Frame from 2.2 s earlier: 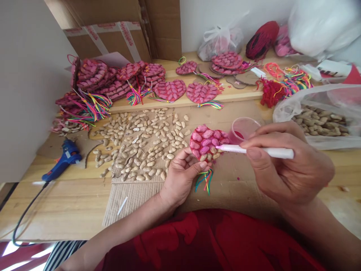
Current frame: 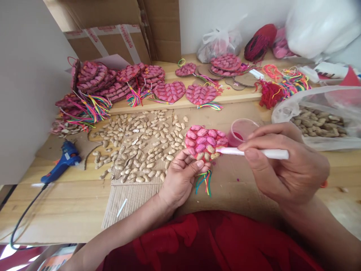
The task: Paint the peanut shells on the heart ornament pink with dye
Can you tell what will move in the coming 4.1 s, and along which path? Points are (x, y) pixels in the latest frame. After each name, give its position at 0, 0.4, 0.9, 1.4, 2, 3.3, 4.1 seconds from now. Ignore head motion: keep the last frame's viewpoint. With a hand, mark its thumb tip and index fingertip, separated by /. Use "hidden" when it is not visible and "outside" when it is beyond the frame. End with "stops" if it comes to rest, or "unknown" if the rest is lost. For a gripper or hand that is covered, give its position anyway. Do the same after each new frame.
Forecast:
white dye brush pen: (252, 153) (261, 129) (251, 133) (276, 127) (252, 149) (251, 149) (250, 151)
right hand: (245, 151)/(243, 147) (257, 125)/(261, 127) (247, 128)/(252, 130) (269, 125)/(270, 123) (250, 146)/(245, 145) (248, 148)/(243, 146) (244, 150)/(240, 147)

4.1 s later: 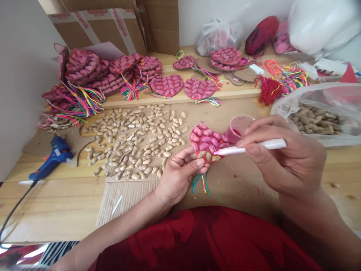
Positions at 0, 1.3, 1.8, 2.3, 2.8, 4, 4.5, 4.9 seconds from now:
white dye brush pen: (250, 148) (241, 155) (243, 155) (241, 154) (242, 154) (246, 151) (244, 150) (243, 149)
right hand: (244, 146)/(240, 144) (232, 158)/(231, 154) (235, 156)/(235, 156) (235, 159)/(233, 155) (234, 158)/(233, 153) (238, 154)/(237, 153) (238, 153)/(233, 149) (237, 152)/(233, 147)

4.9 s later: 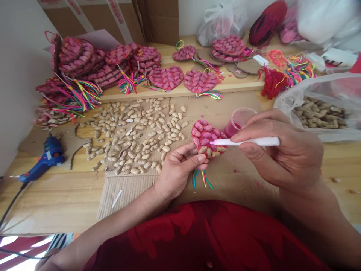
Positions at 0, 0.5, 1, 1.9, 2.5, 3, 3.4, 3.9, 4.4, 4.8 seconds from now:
white dye brush pen: (245, 142) (244, 142) (248, 142) (251, 141) (254, 140) (253, 141) (247, 146) (250, 145) stops
left hand: (208, 157)/(205, 145) (207, 157)/(204, 146) (205, 154)/(201, 143) (205, 155)/(201, 143) (205, 155)/(203, 144) (207, 157)/(205, 146) (206, 154)/(203, 144) (205, 154)/(202, 143) stops
right hand: (238, 146)/(234, 140) (239, 147)/(235, 141) (243, 145)/(239, 140) (245, 142)/(241, 137) (245, 142)/(245, 136) (242, 144)/(245, 140) (235, 150)/(237, 143) (237, 150)/(240, 143) (240, 150)/(242, 143) (243, 147)/(243, 141)

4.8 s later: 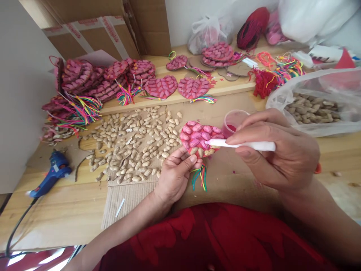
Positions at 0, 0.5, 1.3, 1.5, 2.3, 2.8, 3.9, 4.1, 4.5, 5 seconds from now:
white dye brush pen: (240, 145) (241, 141) (241, 142) (242, 144) (243, 140) (244, 143) (272, 120) (253, 121) (245, 124) (273, 123)
right hand: (233, 149)/(232, 144) (236, 146)/(231, 137) (237, 147)/(232, 140) (238, 149)/(233, 142) (238, 146)/(234, 137) (239, 145)/(236, 140) (265, 118)/(264, 119) (251, 116)/(253, 119) (241, 120)/(245, 122) (265, 122)/(262, 116)

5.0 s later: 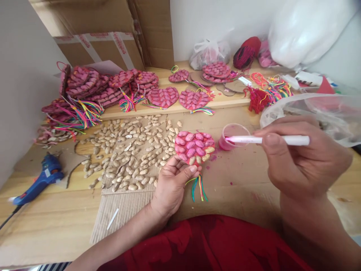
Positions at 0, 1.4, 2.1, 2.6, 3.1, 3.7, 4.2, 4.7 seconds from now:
white dye brush pen: (267, 140) (243, 153) (244, 152) (242, 154) (243, 151) (245, 153) (244, 152) (247, 149)
right hand: (260, 138)/(257, 133) (238, 155)/(237, 151) (238, 155)/(235, 151) (238, 155)/(234, 150) (239, 153)/(236, 149) (239, 156)/(237, 150) (240, 154)/(237, 150) (243, 152)/(241, 148)

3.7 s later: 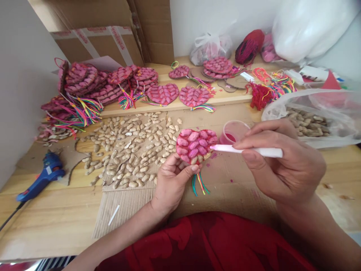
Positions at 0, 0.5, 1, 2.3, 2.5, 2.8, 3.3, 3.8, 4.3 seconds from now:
white dye brush pen: (246, 150) (245, 149) (249, 146) (252, 147) (257, 149) (254, 150) (249, 133) (256, 131) (243, 149)
left hand: (199, 166)/(193, 156) (199, 165)/(193, 155) (197, 164)/(191, 155) (193, 161)/(188, 153) (193, 162)/(188, 153) (193, 161)/(188, 152) (194, 161)/(188, 151) (194, 161)/(189, 153) (195, 161)/(189, 155)
right hand: (240, 153)/(238, 147) (241, 151)/(238, 147) (245, 149)/(242, 145) (251, 149)/(245, 145) (252, 148)/(246, 145) (250, 151)/(245, 147) (247, 128)/(249, 130) (251, 127)/(256, 127) (238, 150)/(237, 146)

